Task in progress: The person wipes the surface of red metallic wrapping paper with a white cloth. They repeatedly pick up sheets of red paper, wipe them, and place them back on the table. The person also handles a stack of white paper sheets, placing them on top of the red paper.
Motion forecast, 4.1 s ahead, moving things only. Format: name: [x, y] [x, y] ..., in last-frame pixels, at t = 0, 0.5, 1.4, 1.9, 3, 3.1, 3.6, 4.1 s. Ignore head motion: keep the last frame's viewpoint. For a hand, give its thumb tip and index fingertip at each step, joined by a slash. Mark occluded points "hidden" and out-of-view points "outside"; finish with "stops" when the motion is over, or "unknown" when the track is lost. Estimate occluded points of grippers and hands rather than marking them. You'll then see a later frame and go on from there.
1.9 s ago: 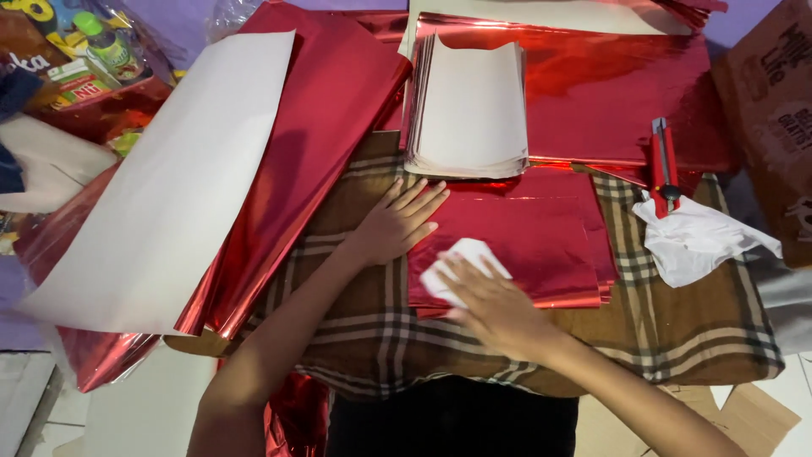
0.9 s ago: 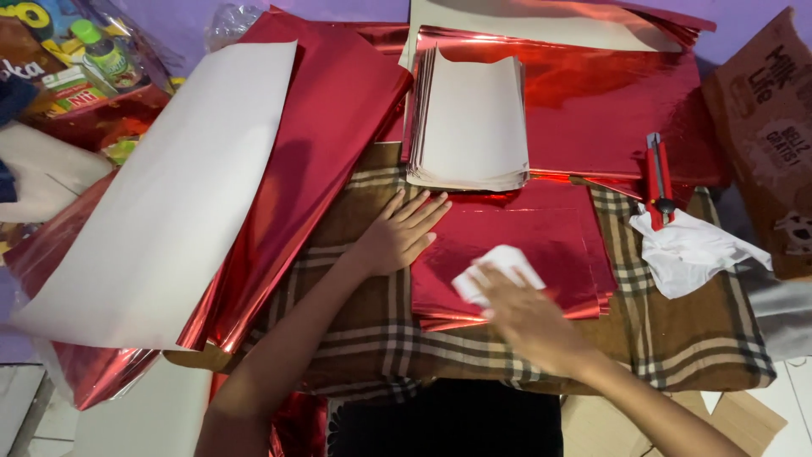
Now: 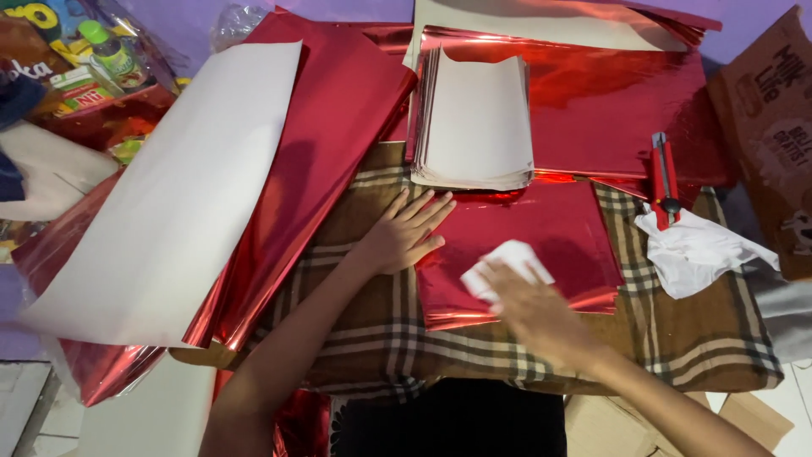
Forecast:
folded white wiping cloth: [506, 272] [482, 235] [577, 195] stops
red foil sheet with white back: [518, 246] [517, 240] [507, 241] [502, 235] [508, 191] [497, 201] [440, 175] [421, 81]
left hand: [444, 241]/[455, 203] [446, 249]/[453, 205] [439, 235]/[445, 197] [412, 204]/[404, 173] [549, 290]/[559, 282] [542, 307]/[557, 298] [463, 259]/[510, 250] [406, 126]/[446, 119]
right hand: [493, 310]/[480, 273] [454, 266]/[451, 225] [565, 214]/[550, 192] [565, 210]/[548, 192] [559, 212]/[548, 191] [560, 212]/[546, 193] [564, 212]/[549, 191] [564, 212]/[550, 185]

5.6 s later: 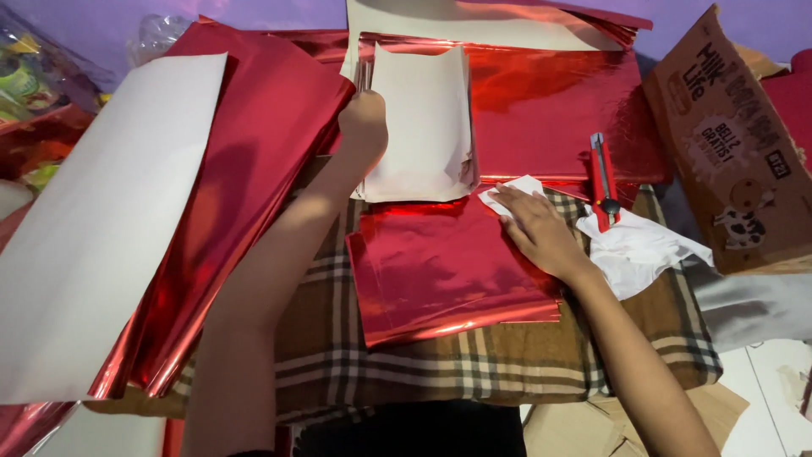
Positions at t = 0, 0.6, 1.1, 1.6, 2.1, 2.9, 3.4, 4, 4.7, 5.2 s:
folded white wiping cloth: [513, 197] [511, 204] [462, 286] [432, 263] [500, 251] [391, 297] [378, 285] [395, 269] [460, 255] [450, 314]
red foil sheet with white back: [457, 267] [448, 281] [435, 291] [435, 286] [425, 289] [433, 285] [435, 279] [438, 286] [457, 310] [454, 315]
left hand: [364, 117]/[368, 117] [437, 295]/[449, 267] [418, 328]/[431, 250] [411, 260]/[424, 228] [410, 262]/[422, 231] [400, 250]/[415, 224] [400, 261]/[408, 226] [410, 305]/[409, 224] [410, 292]/[413, 229] [407, 286]/[422, 240]
right hand: [502, 218]/[489, 199] [491, 234]/[492, 193] [459, 323]/[440, 283] [420, 303]/[411, 261] [494, 281]/[481, 241] [369, 349]/[369, 295] [371, 300]/[362, 277] [392, 269]/[382, 252] [463, 279]/[449, 245] [460, 340]/[440, 293]

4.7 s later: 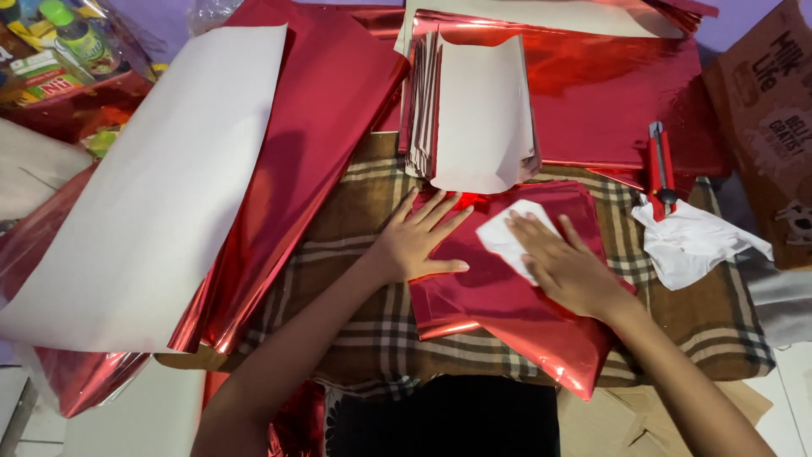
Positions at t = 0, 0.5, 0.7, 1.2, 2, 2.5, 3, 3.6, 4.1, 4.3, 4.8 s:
folded white wiping cloth: [518, 236] [507, 293] [485, 312] [579, 240] [577, 242] [579, 243] [583, 244] [579, 242] [570, 234] [496, 255] [527, 220]
red foil sheet with white back: [530, 286] [528, 290] [526, 290] [503, 279] [473, 272] [469, 269] [354, 220] [506, 103] [492, 108] stops
left hand: [467, 270]/[471, 208] [464, 263]/[480, 219] [463, 263]/[480, 219] [442, 253]/[458, 211] [419, 246]/[390, 216] [420, 244]/[400, 189] [331, 273]/[284, 258] [487, 174]/[493, 134] [463, 283]/[476, 221] [463, 285]/[472, 215] [467, 283]/[469, 209]
right hand: [522, 259]/[505, 226] [516, 318]/[498, 272] [493, 340]/[468, 298] [580, 262]/[573, 221] [581, 262]/[572, 222] [580, 262]/[573, 224] [581, 266]/[574, 231] [576, 266]/[572, 229] [549, 255]/[562, 221] [482, 283]/[488, 242] [526, 243]/[531, 211]

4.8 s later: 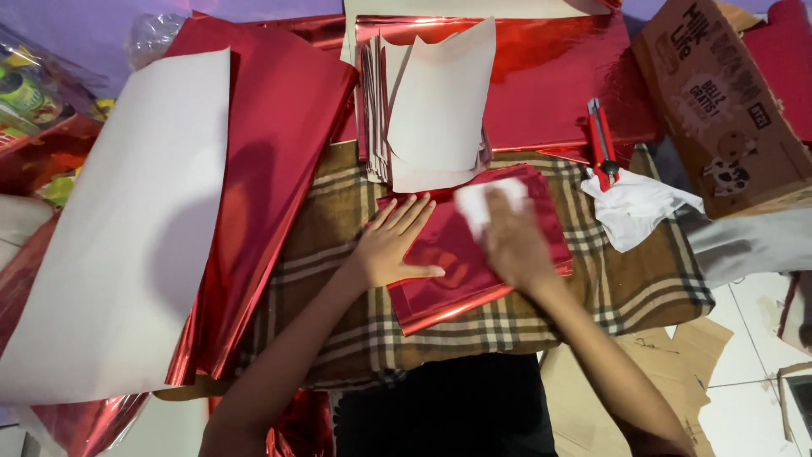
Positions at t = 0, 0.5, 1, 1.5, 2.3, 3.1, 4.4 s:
folded white wiping cloth: [491, 206] [485, 200] [468, 252] [414, 275] [438, 242] [515, 239] [553, 237]
red foil sheet with white back: [472, 250] [472, 251] [473, 253] [474, 250] [475, 249] [468, 252] [454, 244]
left hand: [443, 274]/[434, 204] [423, 242]/[423, 198] [413, 229]/[432, 199] [423, 244]/[432, 203] [422, 310]/[429, 209] [424, 312]/[430, 207] [390, 218]/[381, 214]
right hand: [493, 227]/[493, 196] [482, 227]/[478, 192] [467, 282]/[460, 248] [415, 311]/[404, 273] [438, 272]/[427, 236] [512, 264]/[505, 235] [539, 258]/[543, 227]

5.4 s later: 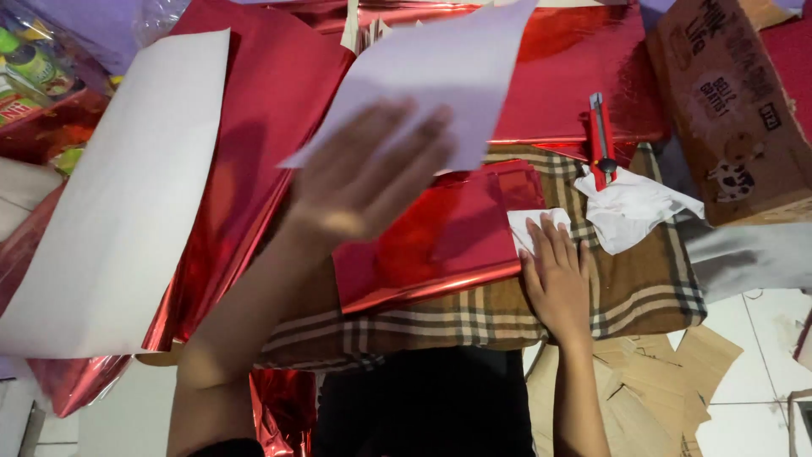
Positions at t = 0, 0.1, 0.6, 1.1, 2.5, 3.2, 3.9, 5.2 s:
folded white wiping cloth: [538, 232] [539, 232] [540, 231] [543, 232] [442, 251] [392, 235] [388, 260] [434, 259]
red foil sheet with white back: [419, 91] [422, 74] [428, 91] stops
red foil sheet with white back: [429, 244] [429, 244] [429, 244] [425, 254] [444, 247] [446, 246] [438, 242] [438, 246]
left hand: [435, 132]/[445, 140] [468, 152]/[474, 133] [462, 189]/[457, 147] [426, 297]/[430, 248] [393, 283]/[387, 238] [377, 267]/[359, 226] [388, 278]/[363, 227] [393, 274]/[374, 233]
right hand: [525, 254]/[529, 221] [520, 255]/[528, 223] [522, 251]/[528, 221] [547, 244]/[546, 210] [447, 287]/[441, 254] [373, 276]/[373, 234] [368, 315]/[370, 266] [418, 294]/[421, 252]

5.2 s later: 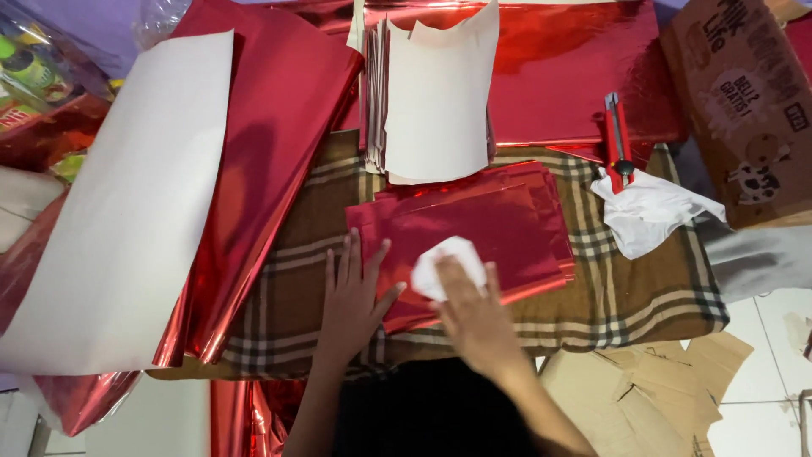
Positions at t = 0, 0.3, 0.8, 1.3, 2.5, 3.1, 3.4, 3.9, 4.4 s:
folded white wiping cloth: [448, 268] [483, 252] [561, 239] [560, 239] [530, 238] [488, 255] stops
red foil sheet with white back: [454, 256] [456, 259] [401, 253] [453, 84] [439, 102] stops
red foil sheet with white back: hidden hidden [492, 256] [492, 256] [456, 248] [468, 241] [473, 236] [460, 235] [459, 240]
left hand: [407, 284]/[387, 241] [398, 282]/[397, 245] [342, 279]/[334, 241] [478, 161]/[497, 156] [422, 309]/[418, 257] [426, 267]/[409, 199] [439, 264]/[413, 191] [426, 247]/[404, 187] [424, 252]/[417, 198]
right hand: [433, 304]/[435, 261] [473, 283]/[473, 242] [539, 257]/[558, 223] [534, 257]/[555, 224] [520, 266]/[516, 247] [538, 247]/[569, 223] [540, 231]/[565, 206] [529, 226]/[549, 205] [546, 229]/[544, 227]

